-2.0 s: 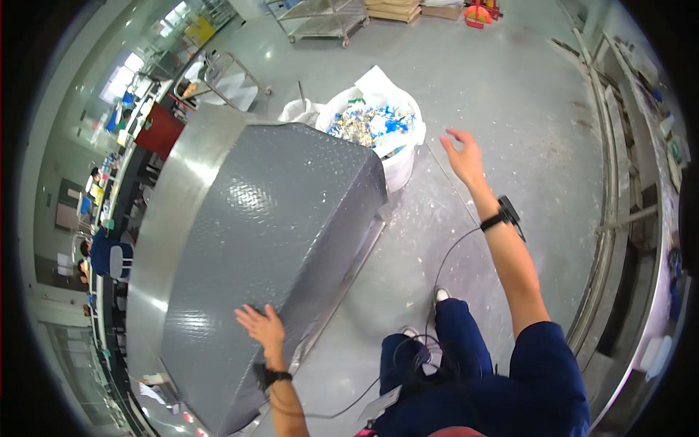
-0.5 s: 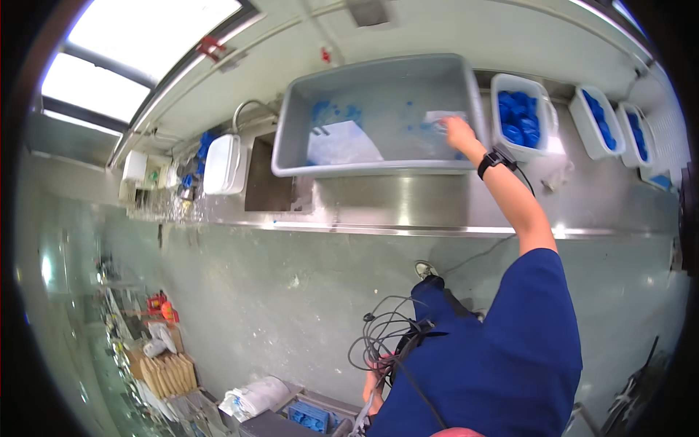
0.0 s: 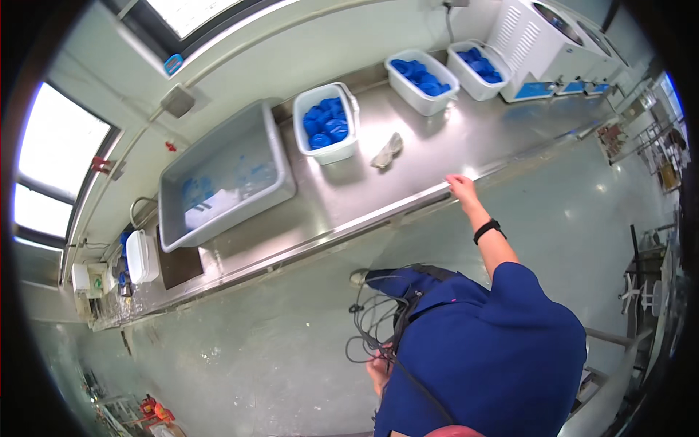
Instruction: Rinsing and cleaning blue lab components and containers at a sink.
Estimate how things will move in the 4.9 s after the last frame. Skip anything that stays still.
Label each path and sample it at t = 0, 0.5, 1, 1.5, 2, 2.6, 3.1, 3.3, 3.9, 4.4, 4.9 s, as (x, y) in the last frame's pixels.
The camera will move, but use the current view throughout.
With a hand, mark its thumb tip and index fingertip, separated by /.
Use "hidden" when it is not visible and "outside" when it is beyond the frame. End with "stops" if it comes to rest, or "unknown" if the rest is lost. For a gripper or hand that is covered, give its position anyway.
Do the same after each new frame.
white bucket of blue molds: (478, 69) (478, 69) (478, 69) (478, 71) (502, 123) (426, 152) (420, 152) stops
gray cleaning rag: (387, 151) (387, 151) (387, 151) (387, 151) (387, 151) (387, 151) (361, 161) (351, 186) (521, 97) (536, 115) (532, 126)
left hand: (364, 355)/(383, 344) (365, 299)/(369, 298) (466, 100)/(463, 111) (471, 99)/(467, 103) (478, 161)/(475, 162) (374, 175)/(364, 183) (362, 172)/(354, 172) (338, 195)/(335, 194) (511, 100)/(505, 97) (558, 124)/(559, 113) (522, 114)/(514, 101)
right hand: (446, 176)/(445, 176) (544, 173)/(534, 179) (571, 170)/(568, 173) (566, 166)/(562, 169) (512, 128)/(506, 138) (447, 152)/(438, 148) (483, 158)/(478, 154) (472, 138)/(464, 137) (515, 105)/(508, 112) (535, 119)/(520, 117) (537, 125)/(526, 120)

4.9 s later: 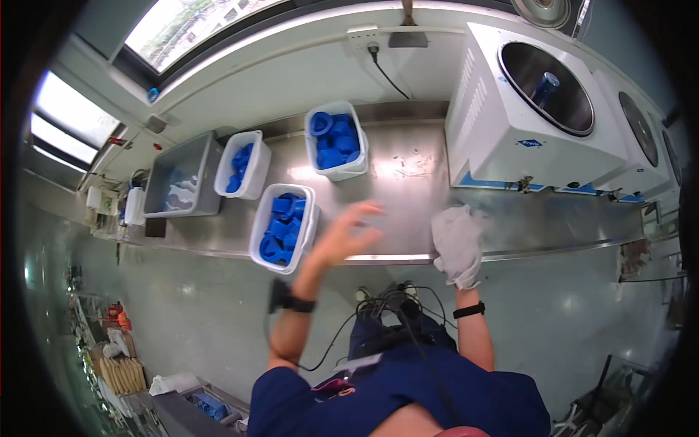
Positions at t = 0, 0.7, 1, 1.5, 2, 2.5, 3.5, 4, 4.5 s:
white bucket of blue molds: (283, 227) (285, 232) (286, 234) (289, 214) (283, 215) stops
white bucket of blue molds: (335, 140) (335, 140) (335, 140) (335, 140) (335, 140) (335, 140) (361, 163) (386, 210) (402, 197)
gray cleaning rag: (458, 243) (431, 177) (430, 163) (418, 172) (283, 324) (443, 279) (497, 326) (514, 285) (433, 185)
left hand: (376, 241)/(379, 219) (282, 253)/(268, 255) (283, 254)/(270, 255) (282, 236)/(268, 238) (227, 377)/(219, 356) (313, 292)/(322, 285) (359, 193)/(362, 193) (348, 210)/(349, 213) (366, 188)/(366, 184)
right hand: (469, 243)/(463, 230) (419, 176)/(428, 173) (424, 153)/(435, 154) (407, 196)/(406, 188) (291, 325)/(284, 325) (450, 269)/(443, 261) (512, 330)/(504, 315) (520, 297)/(513, 287) (432, 194)/(430, 186)

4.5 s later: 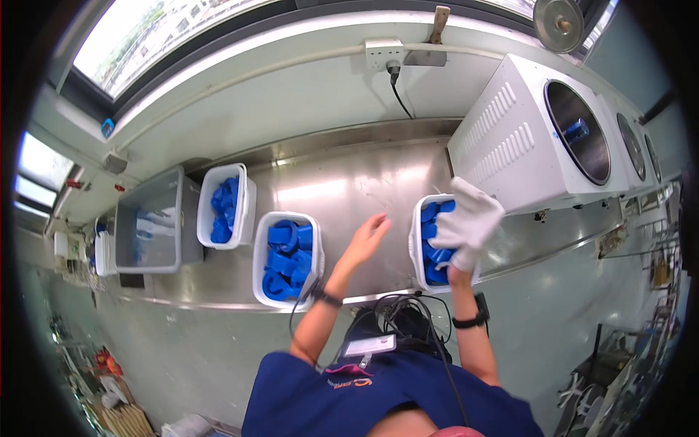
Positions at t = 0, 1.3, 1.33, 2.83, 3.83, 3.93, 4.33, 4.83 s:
white bucket of blue molds: (287, 260) (287, 260) (287, 260) (307, 228) (368, 167) stops
white bucket of blue molds: (226, 206) (226, 206) (226, 206) (226, 206) (230, 205) (232, 201) (252, 240) (335, 263)
gray cleaning rag: (467, 222) (357, 186) (352, 201) (444, 256) (368, 237) (343, 246) (355, 303) (362, 324)
left hand: (387, 224)/(381, 215) (295, 401)/(302, 386) (297, 402)/(304, 387) (307, 275)/(287, 267) (239, 231)/(233, 239) (243, 233)/(232, 234) (251, 279)/(240, 264) (300, 260)/(309, 235)
right hand: (470, 233)/(461, 221) (349, 199)/(346, 187) (352, 216)/(347, 202) (469, 247)/(451, 243) (384, 220)/(365, 227) (362, 231)/(342, 231) (376, 294)/(353, 285) (380, 313)/(366, 304)

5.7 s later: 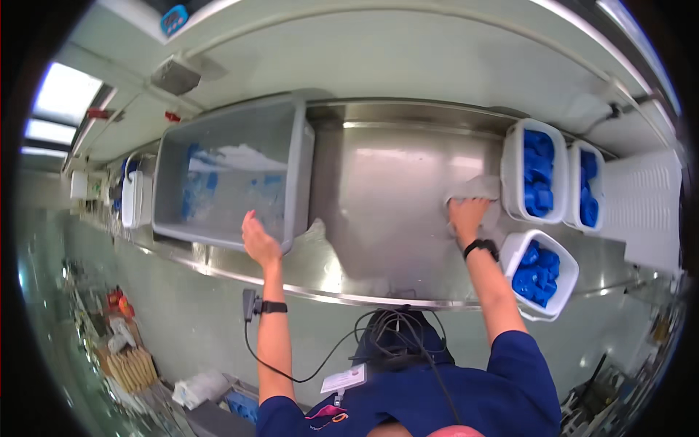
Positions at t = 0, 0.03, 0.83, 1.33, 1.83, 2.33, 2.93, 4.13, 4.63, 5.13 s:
gray cleaning rag: (475, 197) (478, 189) (332, 281) (467, 278) (338, 260) (309, 252) (175, 222) hidden hidden (242, 237)
long translucent hose: hidden hidden hidden hidden hidden hidden (206, 283) (234, 275) (180, 338) (143, 335)
left hand: (257, 220)/(255, 212) (259, 218)/(257, 210) (262, 210)/(263, 209) (229, 279)/(238, 260) (282, 415)/(287, 410) (272, 405)/(278, 402) (221, 371)/(228, 370) (232, 344)/(234, 335) (198, 345)/(210, 338) (167, 337)/(175, 335)
right hand: (454, 199)/(477, 189) (459, 190)/(482, 181) (337, 302)/(326, 289) (467, 292)/(478, 277) (319, 265)/(336, 244) (288, 236)/(313, 228) (180, 216)/(177, 215) (239, 278)/(248, 274) (190, 331)/(195, 332) (144, 325)/(152, 337)

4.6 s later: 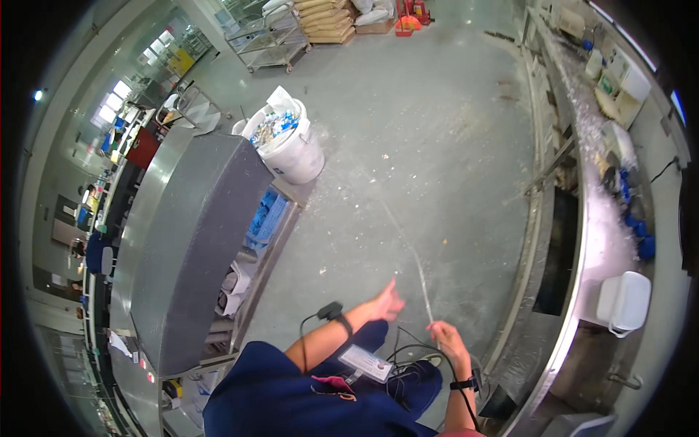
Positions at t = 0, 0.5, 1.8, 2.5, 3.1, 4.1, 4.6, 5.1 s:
long translucent hose: (422, 279) (485, 281) outside outside outside (287, 395) (300, 384) (389, 429)
left hand: (393, 281)/(397, 295) (454, 345)/(450, 357) (448, 312)/(454, 330) outside outside outside (374, 417)/(391, 403) (483, 342)/(483, 322)
right hand: (434, 327)/(429, 331) (496, 270)/(459, 270) outside outside outside (214, 392)/(217, 396) (220, 363)/(225, 366) outside

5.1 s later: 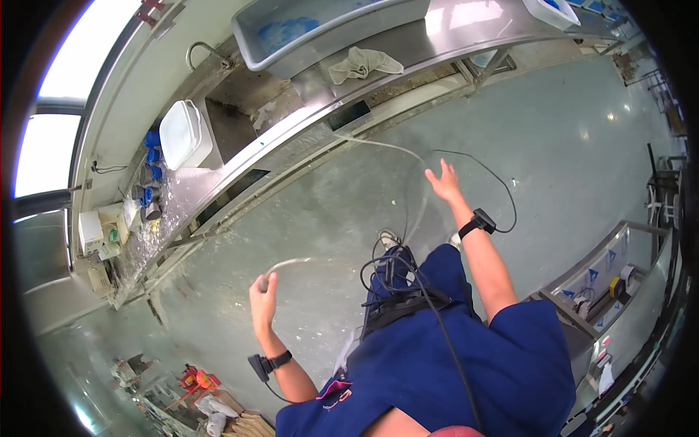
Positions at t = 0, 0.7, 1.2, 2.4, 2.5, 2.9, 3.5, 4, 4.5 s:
long translucent hose: (413, 224) (439, 172) (472, 117) (437, 55) stops
clump of blue scraps: (286, 29) (286, 29) (286, 29) (286, 29) (286, 29) (286, 29) (286, 29) (293, 27) (310, 8)
left hand: (275, 276)/(271, 281) (409, 175)/(403, 178) (437, 119)/(440, 113) (277, 58)/(269, 62) (281, 47)/(274, 49) (295, 69)/(295, 70) (319, 43)/(328, 36) (311, 48)/(319, 39) (316, 32)/(316, 22)
right hand: (429, 171)/(438, 163) (491, 164)/(486, 166) (530, 182)/(526, 184) (444, 2)/outside outside (364, 23)/(367, 27) (362, 5)/(373, 11) (358, 1)/(366, 7) (361, 2)/(369, 6)

